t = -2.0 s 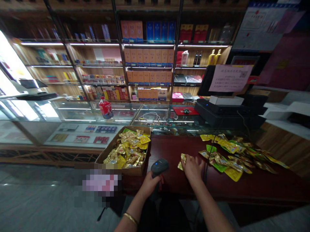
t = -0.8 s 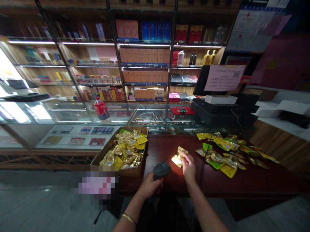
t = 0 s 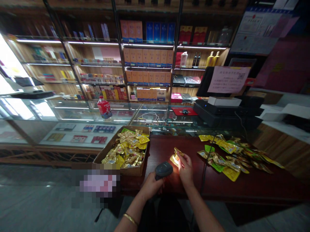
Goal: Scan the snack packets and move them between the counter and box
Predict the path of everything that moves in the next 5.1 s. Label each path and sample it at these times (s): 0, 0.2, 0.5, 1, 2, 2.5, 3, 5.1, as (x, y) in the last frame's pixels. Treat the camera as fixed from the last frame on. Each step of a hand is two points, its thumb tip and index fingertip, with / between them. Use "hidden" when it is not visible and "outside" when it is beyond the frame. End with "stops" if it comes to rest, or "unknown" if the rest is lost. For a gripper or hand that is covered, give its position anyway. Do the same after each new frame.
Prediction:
yellow and gold snack packet: (203, 154) (203, 154) (203, 154) (203, 154) (203, 154) (203, 154) (196, 155) hidden
right hand: (180, 159)/(177, 154) (179, 160)/(176, 154) (177, 161)/(174, 156) (179, 160)/(176, 154) (182, 156)/(181, 152) (150, 133)/(146, 130) (198, 158)/(196, 155) (191, 148)/(201, 146)

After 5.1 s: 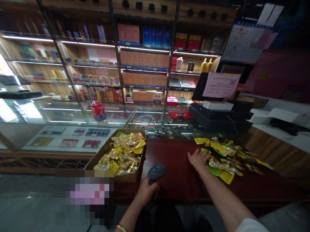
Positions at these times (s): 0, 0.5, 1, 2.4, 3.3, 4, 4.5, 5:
green snack packet: (205, 151) (175, 161) (178, 157) (132, 138) stops
gold foil snack packet: hidden hidden hidden (210, 159) (170, 157) (176, 157) (172, 158) hidden
right hand: (187, 151)/(197, 149) (177, 161)/(178, 152) (181, 160)/(178, 155) (142, 141)/(136, 138) (173, 161)/(174, 155) (174, 161)/(178, 150) (171, 158)/(172, 153) (150, 141)/(152, 136)

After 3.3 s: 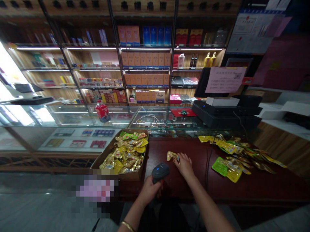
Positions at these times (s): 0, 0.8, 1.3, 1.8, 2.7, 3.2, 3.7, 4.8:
green snack packet: (220, 167) (220, 167) (220, 167) (220, 167) (220, 167) (208, 163) (202, 160) (200, 159)
gold foil snack packet: hidden hidden hidden hidden (218, 162) (214, 162) (204, 156) (181, 161)
right hand: (176, 160)/(177, 154) (177, 159)/(181, 149) (174, 157)/(175, 152) (152, 140)/(154, 135) (210, 167)/(215, 162) (212, 163)/(216, 158) (206, 156)/(205, 152) (187, 160)/(187, 157)

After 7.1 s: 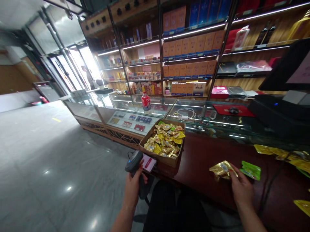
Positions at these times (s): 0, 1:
dark gray barcode scanner: (135, 163) (200, 195)
gold foil snack packet: (223, 170) (218, 177)
left hand: (144, 166)/(145, 162) (202, 212)/(201, 205)
right hand: (231, 169)/(231, 165) (225, 177)/(223, 174)

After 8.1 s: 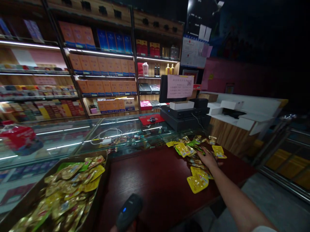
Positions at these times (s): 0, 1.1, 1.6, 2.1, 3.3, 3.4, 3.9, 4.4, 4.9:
dark gray barcode scanner: hidden (127, 214) (127, 215) (127, 217) outside outside outside outside outside
gold foil snack packet: hidden hidden hidden (218, 154) (151, 197) (151, 195) (150, 197) (147, 202) (148, 201)

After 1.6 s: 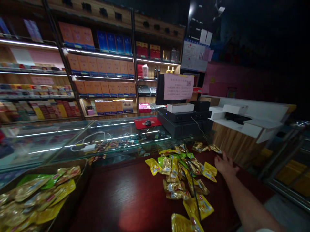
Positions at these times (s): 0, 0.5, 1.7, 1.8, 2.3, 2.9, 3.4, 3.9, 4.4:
gold foil snack packet: hidden (223, 169) (132, 231) (132, 228) outside outside outside outside outside
right hand: (217, 156)/(215, 154) (224, 173)/(223, 169) outside/(134, 215) outside/(134, 217) outside/(131, 224) outside/(127, 231) outside outside/(128, 231) outside/(59, 211)

